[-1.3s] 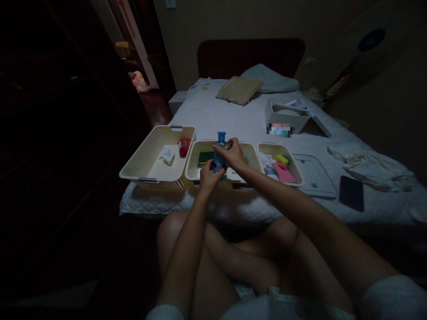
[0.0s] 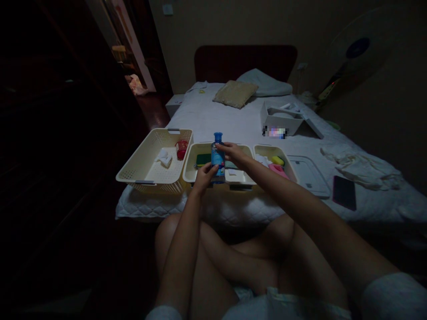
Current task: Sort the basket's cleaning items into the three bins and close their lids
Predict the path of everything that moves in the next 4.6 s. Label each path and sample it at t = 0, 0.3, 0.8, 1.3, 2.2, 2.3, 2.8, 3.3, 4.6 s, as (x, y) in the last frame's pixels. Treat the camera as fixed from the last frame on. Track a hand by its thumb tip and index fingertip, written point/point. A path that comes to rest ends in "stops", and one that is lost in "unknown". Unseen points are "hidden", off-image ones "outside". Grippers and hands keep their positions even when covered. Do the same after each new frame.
clear bottle with blue cap and label: (218, 159) (220, 158) (215, 160) (211, 158) (215, 161) (214, 161) (213, 163) (208, 161) (217, 158)
left hand: (218, 166)/(219, 164) (222, 168)/(217, 161) (219, 170)/(212, 163) (213, 166)/(211, 162) (215, 167)/(218, 165) (216, 167)/(216, 164) (218, 172)/(215, 165) (209, 166)/(212, 163) (216, 171)/(216, 167)
right hand: (214, 146)/(215, 148) (214, 145)/(221, 145) (209, 148)/(218, 146) (214, 145)/(217, 146) (212, 147)/(214, 147) (211, 148)/(215, 146) (206, 151)/(213, 147) (212, 150)/(214, 153) (214, 147)/(217, 148)

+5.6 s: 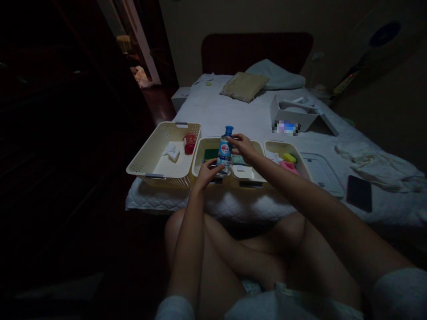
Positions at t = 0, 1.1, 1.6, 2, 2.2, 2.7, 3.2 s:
clear bottle with blue cap and label: (225, 151) (216, 158) (215, 162) (214, 165) (213, 164) (201, 162) (201, 162)
right hand: (226, 138)/(230, 138) (215, 152)/(215, 150) unknown

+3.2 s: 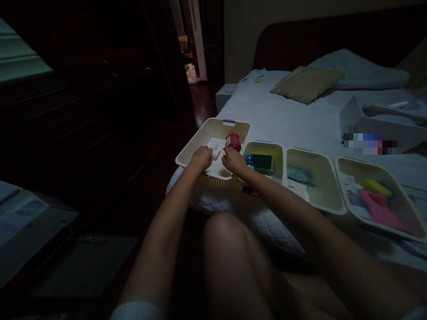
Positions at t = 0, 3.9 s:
left hand: (210, 156)/(210, 154) (220, 143)/(220, 144)

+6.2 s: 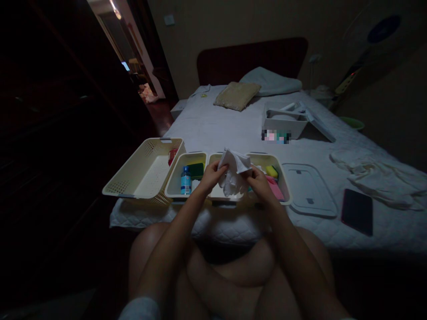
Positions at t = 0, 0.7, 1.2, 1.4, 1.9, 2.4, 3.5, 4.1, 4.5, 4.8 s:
white cloth gloves: (234, 172) (236, 179) (237, 189) (237, 189) (235, 188) (236, 188) (233, 185) (230, 185) (231, 186) (232, 189)
left hand: (230, 167)/(229, 164) (230, 176)/(229, 172) (224, 180)/(227, 178) (222, 184)/(226, 183) (221, 180)/(228, 178) (229, 186)/(229, 180) (228, 186)/(227, 179) (226, 184)/(224, 180) (225, 185)/(224, 179) (222, 188)/(221, 180)
right hand: (242, 173)/(240, 170) (247, 173)/(244, 172) (249, 180)/(249, 179) (251, 183)/(250, 183) (242, 184)/(244, 176) (243, 182)/(246, 172) (239, 183)/(242, 179) (238, 183)/(237, 177) (239, 186)/(238, 179) (241, 189)/(240, 182)

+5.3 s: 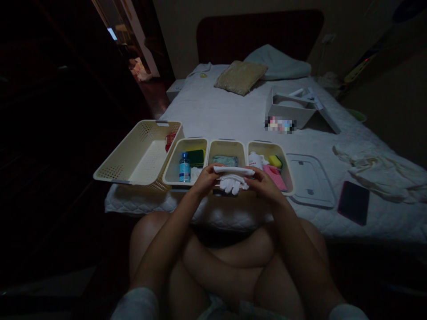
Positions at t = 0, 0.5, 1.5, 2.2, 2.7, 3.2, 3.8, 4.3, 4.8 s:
white cloth gloves: (234, 178) (235, 178) (234, 176) (236, 170) (232, 172) (231, 173) (233, 176) stops
left hand: (225, 175)/(223, 168) (226, 177)/(224, 172) (229, 178)/(226, 166) (230, 175)/(223, 164) (228, 172)/(227, 166) (227, 174)/(226, 166) (228, 179)/(234, 173) (228, 179)/(232, 171) (234, 180)/(232, 172)
right hand: (244, 180)/(242, 170) (247, 180)/(245, 176) (242, 178)/(243, 166) (245, 173)/(246, 167) (240, 188)/(229, 178) (237, 185)/(230, 179) (236, 183)/(233, 168) (236, 182)/(233, 171) (238, 175)/(243, 174)

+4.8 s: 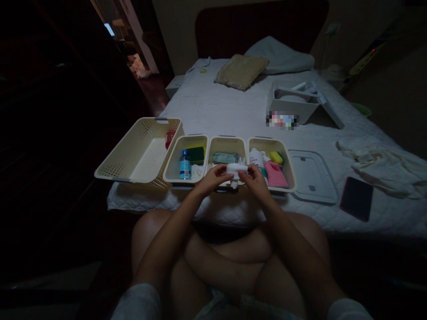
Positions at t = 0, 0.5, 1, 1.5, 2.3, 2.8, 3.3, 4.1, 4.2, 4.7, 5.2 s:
white cloth gloves: (236, 172) (235, 172) (247, 170) (289, 167) (282, 171) (281, 180) (281, 180) (280, 180) (281, 180) (277, 181) (273, 182)
left hand: (234, 176)/(233, 169) (232, 177)/(232, 168) (245, 174)/(242, 161) (281, 163)/(277, 158) (272, 174)/(271, 170) (269, 178)/(269, 177) (270, 178)/(269, 176) (270, 178)/(267, 179) (269, 178)/(267, 177) (249, 158)/(251, 155) (184, 159)/(186, 156)
right hand: (239, 171)/(243, 170) (238, 174)/(240, 168) (251, 169)/(254, 165) (287, 162)/(285, 159) (280, 170)/(277, 168) (280, 178)/(276, 174) (279, 177)/(274, 173) unknown

